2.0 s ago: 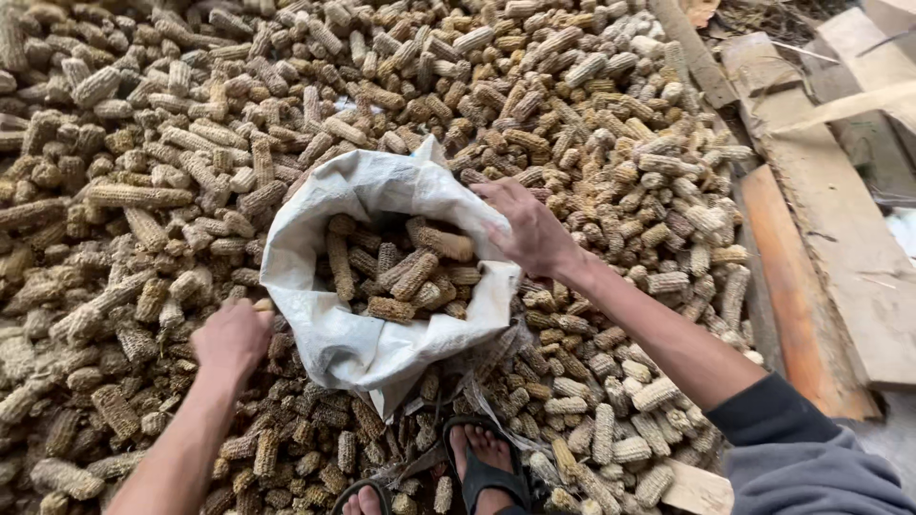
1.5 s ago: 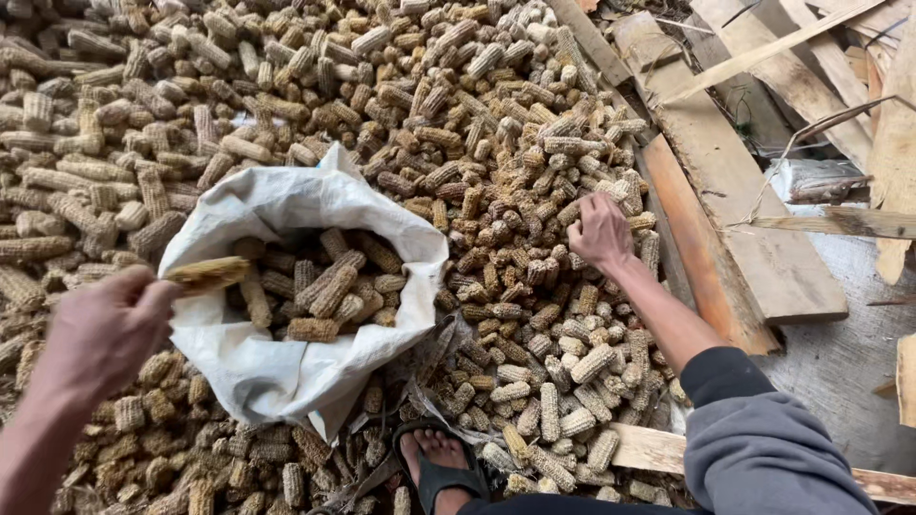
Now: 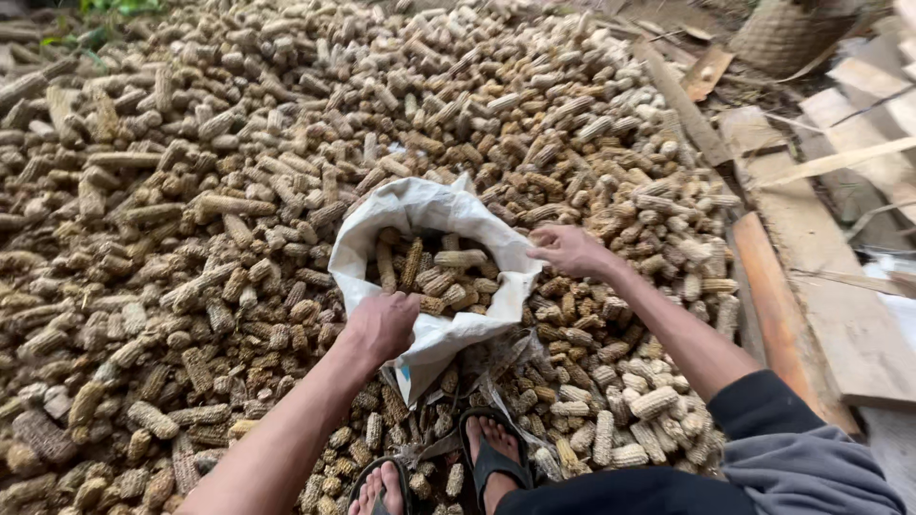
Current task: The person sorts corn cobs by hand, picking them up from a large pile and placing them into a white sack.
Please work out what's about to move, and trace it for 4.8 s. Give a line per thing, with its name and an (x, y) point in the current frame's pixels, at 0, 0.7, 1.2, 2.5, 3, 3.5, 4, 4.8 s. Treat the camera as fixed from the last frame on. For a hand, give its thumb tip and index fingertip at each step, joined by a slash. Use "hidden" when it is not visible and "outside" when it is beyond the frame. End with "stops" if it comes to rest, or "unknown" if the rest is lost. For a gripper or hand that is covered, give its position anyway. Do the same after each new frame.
white woven sack: (432, 279) (430, 281) (424, 285) (423, 283) (419, 300) (421, 290) stops
pale cream corn cob: hidden (641, 396) (534, 290) (462, 294) stops
long pale corn cob: hidden hidden hidden (548, 308) (380, 288) stops
left hand: (405, 328)/(405, 311) (380, 398)/(362, 393) (391, 383)/(380, 380) (384, 390)/(380, 389) (382, 346)/(384, 345) (343, 436)/(344, 423) outside unknown
right hand: (525, 253)/(530, 235) (644, 404)/(651, 390) (546, 300)/(554, 286) (552, 319)/(555, 326) (471, 336)/(471, 317) (521, 391)/(515, 372) (611, 398)/(613, 381) (606, 383)/(605, 379)

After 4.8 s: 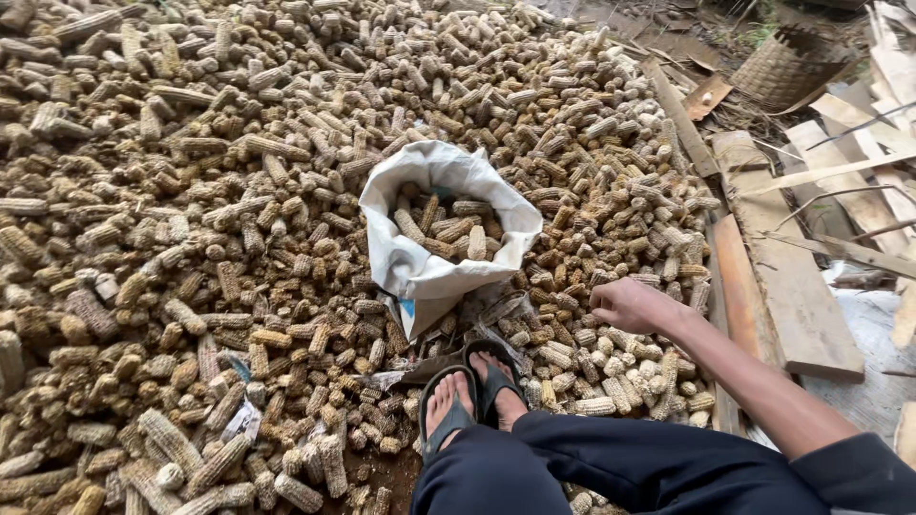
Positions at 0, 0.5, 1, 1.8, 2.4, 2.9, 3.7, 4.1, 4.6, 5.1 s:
speckled brown corn cob: hidden hidden hidden (434, 251) (433, 196) (449, 225) (449, 225) (449, 225) (449, 225) hidden
right hand: (597, 321)/(596, 320) (589, 312)/(592, 308) (579, 317)/(579, 319) (508, 292)/(513, 285) (530, 248)/(529, 245) (635, 337)/(643, 337) (613, 327)/(623, 312) (617, 327)/(623, 320) (577, 287)/(584, 278) (423, 259)/(420, 223)

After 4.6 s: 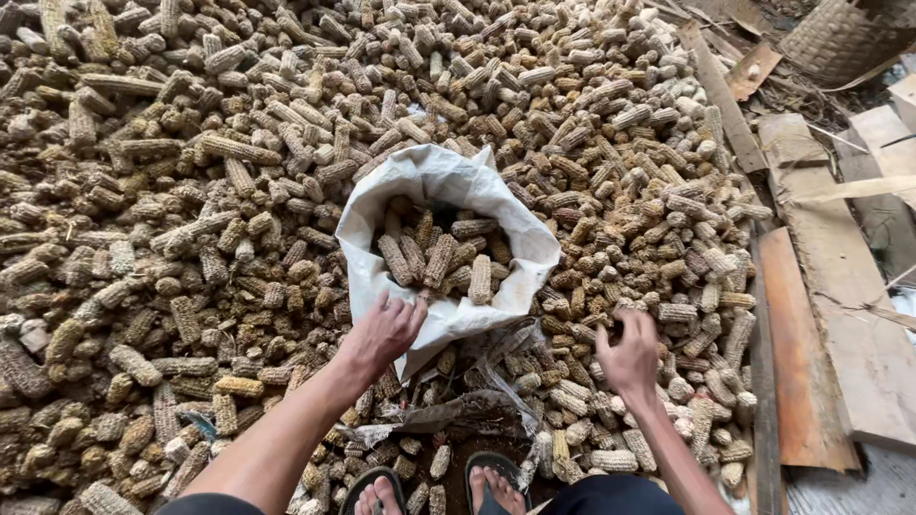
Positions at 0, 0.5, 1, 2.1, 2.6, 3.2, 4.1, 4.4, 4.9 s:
short tan corn cob: hidden hidden hidden hidden hidden hidden (622, 294) (611, 265) hidden
left hand: (411, 342)/(415, 305) (388, 327)/(396, 329) (402, 350)/(401, 352) (382, 176)/(376, 187) (413, 219)/(408, 202) (486, 319)/(483, 305) (545, 435)/(529, 414) (547, 431)/(532, 414) (523, 396)/(525, 395)
right hand: (599, 328)/(608, 315) (409, 303)/(407, 251) (431, 248)/(438, 208) (446, 222)/(449, 220) (564, 229)/(566, 221) (625, 307)/(645, 289) (616, 299)/(627, 283) (600, 273)/(609, 254) (610, 299)/(622, 288)

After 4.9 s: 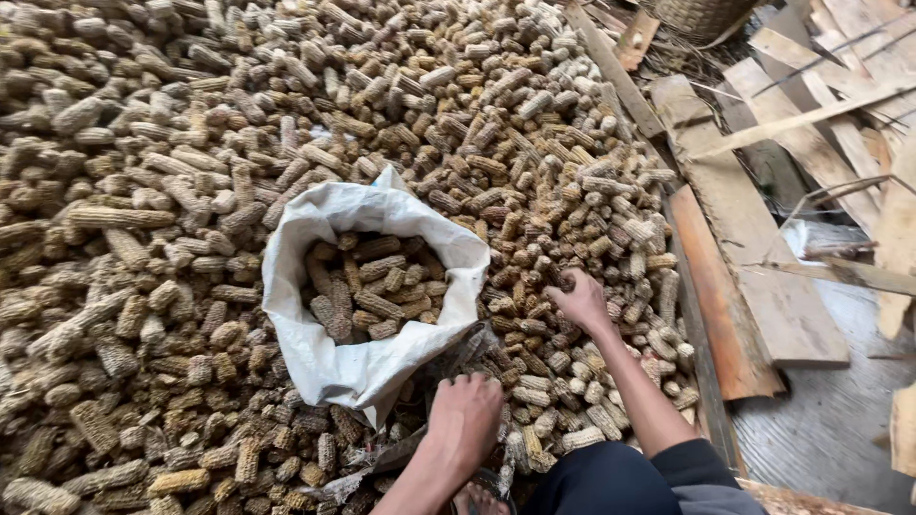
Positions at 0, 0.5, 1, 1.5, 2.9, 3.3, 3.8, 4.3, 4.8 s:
reddish corn cob: hidden hidden (504, 264) (456, 262) stops
handful of corn cobs: hidden hidden hidden hidden hidden (579, 364) (498, 269) (412, 271) (412, 271)
left hand: (483, 411)/(484, 408) (481, 439)/(472, 434) (482, 428)/(474, 438) (484, 432)/(479, 439) (486, 428)/(476, 437) (484, 432)/(474, 438) (500, 429)/(493, 443) (491, 430)/(485, 449) (495, 429)/(489, 439)
right hand: (547, 292)/(557, 278) (558, 328)/(565, 298) (523, 259)/(519, 251) (554, 348)/(562, 332) (570, 372)/(560, 355) (574, 365)/(583, 370) (515, 261)/(511, 250) (583, 366)/(615, 335) (595, 379)/(613, 355)

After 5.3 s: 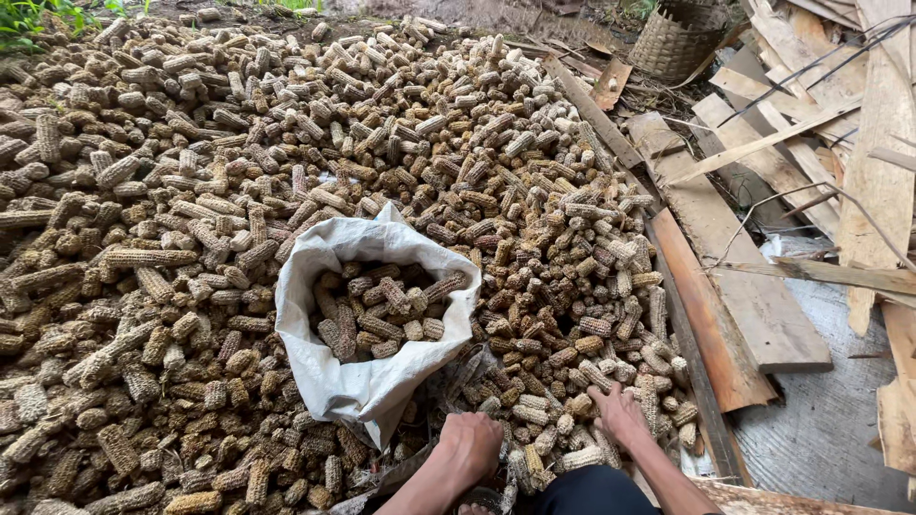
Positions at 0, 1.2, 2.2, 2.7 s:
left hand: (482, 446)/(478, 455) (483, 448)/(471, 441) (411, 386)/(404, 400) (403, 400)/(402, 412)
right hand: (598, 418)/(592, 393) (504, 292)/(497, 272) (533, 340)/(560, 315) (520, 352)/(522, 326)

